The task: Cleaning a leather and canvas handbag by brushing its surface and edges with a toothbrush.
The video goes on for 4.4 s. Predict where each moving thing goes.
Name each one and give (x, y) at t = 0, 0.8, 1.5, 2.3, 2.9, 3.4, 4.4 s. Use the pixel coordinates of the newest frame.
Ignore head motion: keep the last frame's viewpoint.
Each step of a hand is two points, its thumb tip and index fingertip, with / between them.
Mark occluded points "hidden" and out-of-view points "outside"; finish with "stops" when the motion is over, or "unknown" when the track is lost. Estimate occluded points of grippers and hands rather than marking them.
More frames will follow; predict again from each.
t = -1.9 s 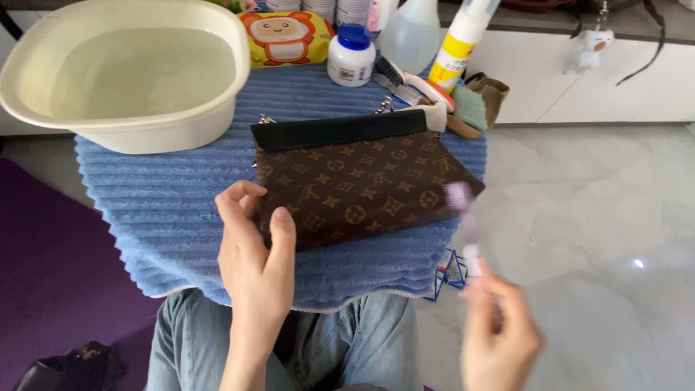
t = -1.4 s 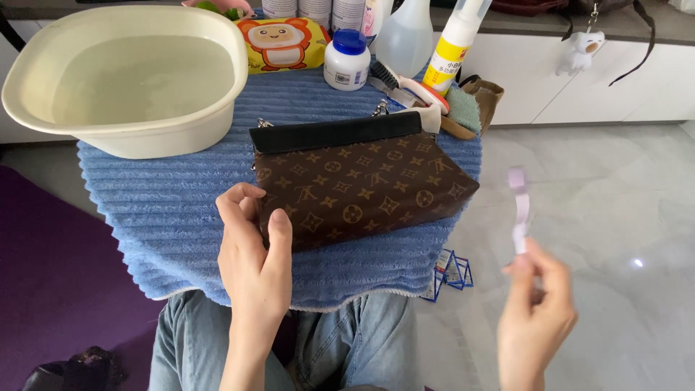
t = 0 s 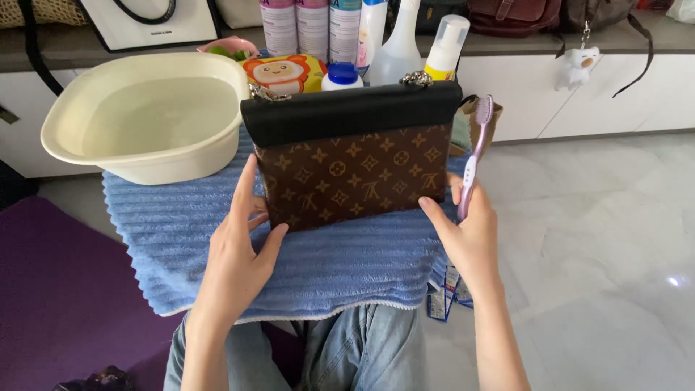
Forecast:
brown monogram handbag with black flap: (352, 155) (348, 154) (351, 154) (350, 138) (337, 147) (322, 162) (311, 168)
purple and white toothbrush: (470, 169) (409, 169) (458, 162) (490, 194) (359, 247) (378, 278) (419, 217)
left hand: (279, 233)/(252, 156) (277, 233)/(262, 182) (280, 233)/(265, 185) (252, 173)/(254, 126) (299, 73)/(303, 60) (359, 139)/(360, 135) (320, 117)/(338, 124)
right hand: (426, 204)/(445, 186) (416, 187)/(415, 156) (461, 176)/(465, 154) (409, 204)/(452, 220) (318, 270)/(353, 286) (334, 276)/(340, 276) (436, 223)/(412, 208)

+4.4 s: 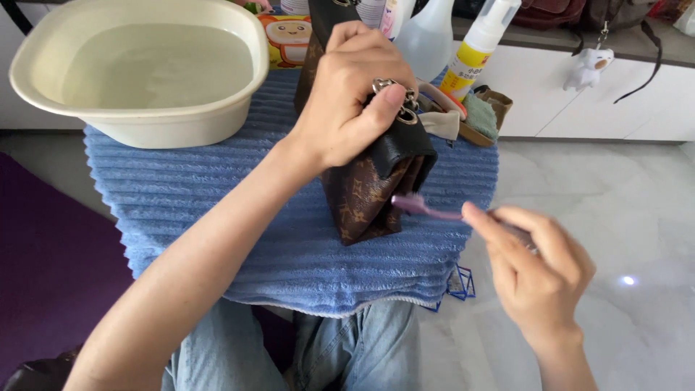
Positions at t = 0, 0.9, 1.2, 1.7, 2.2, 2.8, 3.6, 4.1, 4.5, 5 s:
purple and white toothbrush: (474, 218) (472, 204) (444, 222) (466, 218) (424, 247) (419, 246) (452, 221) (468, 202) (467, 202) (465, 211)
right hand: (489, 227)/(470, 208) (486, 205)/(469, 194) (461, 224)/(443, 214) (488, 226)/(465, 208) (451, 264)/(424, 237) (441, 256)/(419, 242) (469, 223)/(453, 217) (474, 203)/(470, 186) (474, 206)/(473, 186) (468, 219)/(466, 195)

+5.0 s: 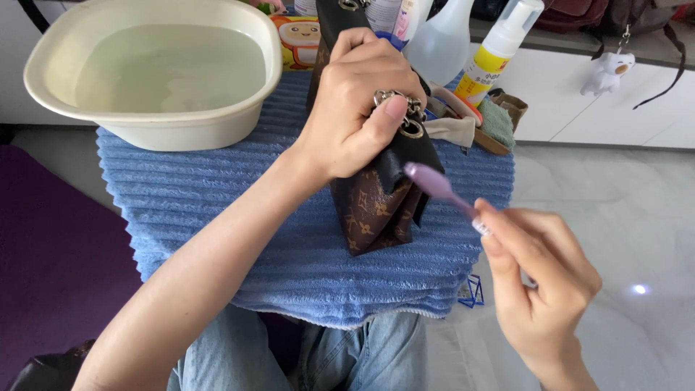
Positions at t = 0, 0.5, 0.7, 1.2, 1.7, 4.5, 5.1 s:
purple and white toothbrush: (480, 225) (477, 236) (481, 225) (479, 227) (475, 235) hidden (475, 204)
right hand: (483, 233)/(482, 208) (479, 239)/(479, 226) (486, 228)/(487, 212) (485, 230)/(482, 217) (487, 241)/(479, 226) unknown

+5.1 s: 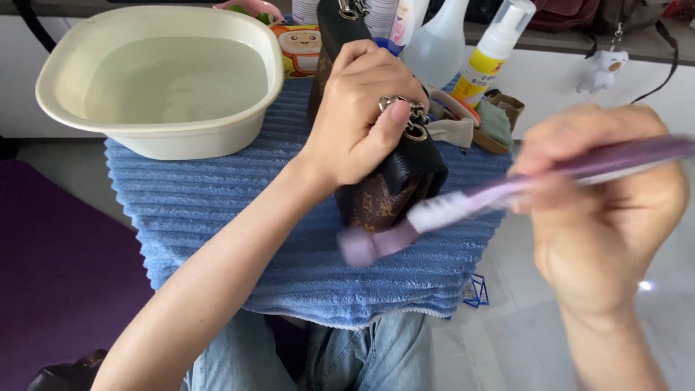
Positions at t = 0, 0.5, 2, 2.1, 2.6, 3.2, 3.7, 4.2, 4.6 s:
purple and white toothbrush: (478, 201) (522, 194) (494, 262) (494, 269) (499, 266) (537, 238) (501, 238) (529, 228) (545, 222)
right hand: (526, 178)/(571, 137) (650, 181)/(577, 147) (526, 247)/(564, 262) (542, 245)/(569, 269) (571, 254)/(602, 264) (638, 224)/(604, 236) (553, 213)/(560, 232) (593, 194)/(589, 213) (636, 203)/(599, 223)

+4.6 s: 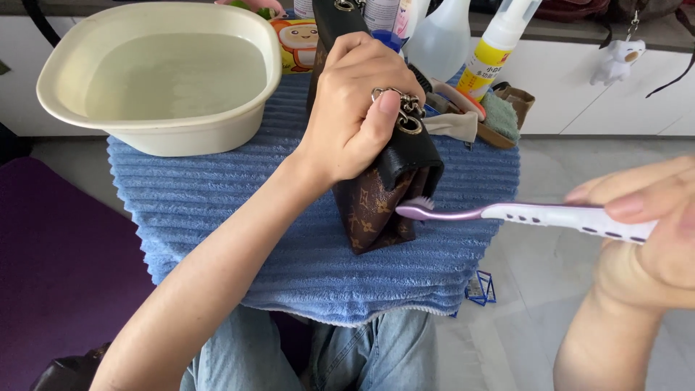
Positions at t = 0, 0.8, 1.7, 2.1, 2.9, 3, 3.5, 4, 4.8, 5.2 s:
brown monogram handbag with black flap: (381, 161) (385, 154) (382, 154) (383, 155) (381, 154) (380, 153) (384, 151) (387, 148) (387, 156) (390, 156)
purple and white toothbrush: (543, 215) (569, 201) (501, 214) (528, 198) (517, 196) (504, 201) (502, 211) (444, 304) (437, 326) (455, 297)
right hand: (637, 195)/(599, 216) (684, 179)/(634, 197) (553, 171)/(578, 196) (594, 150)/(619, 166) (585, 147)/(597, 164) (557, 152)/(572, 171) (525, 185)/(535, 180) (484, 336)/(474, 341) (442, 368)/(451, 314) (464, 312)/(455, 282)

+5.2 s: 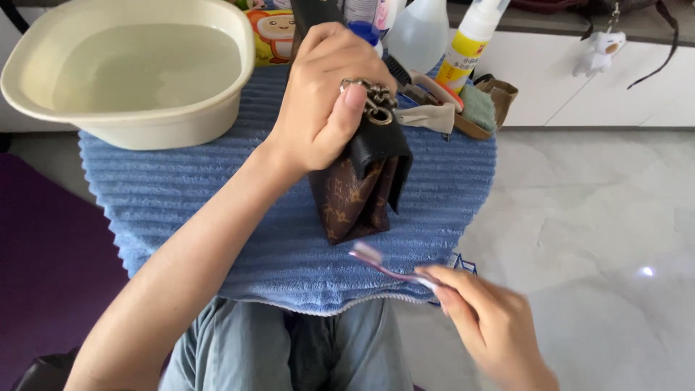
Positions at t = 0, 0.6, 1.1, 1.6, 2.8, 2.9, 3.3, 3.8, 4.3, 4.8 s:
brown monogram handbag with black flap: (354, 147) (341, 120) (347, 103) (347, 101) (343, 104) (341, 102) (345, 105) (345, 105) (343, 110) (341, 108)
purple and white toothbrush: (431, 283) (422, 228) (406, 244) (404, 244) (384, 272) (393, 261) (408, 251) (415, 214) (436, 165) (415, 165)
left hand: (361, 90)/(385, 102) (366, 83)/(388, 97) (367, 71)/(389, 91) (366, 69)/(390, 91) (361, 72)/(387, 93) (359, 70)/(386, 92) (356, 74)/(388, 93) (357, 75)/(387, 97) (356, 77)/(386, 95) (353, 73)/(385, 97)
right hand: (440, 297)/(431, 269) (432, 232)/(433, 222) (424, 248)/(423, 234) (421, 246)/(421, 235) (407, 286)/(384, 257) (415, 283)/(394, 248) (420, 258)/(417, 249) (416, 219)/(425, 213) (432, 159)/(453, 146) (413, 146)/(446, 143)

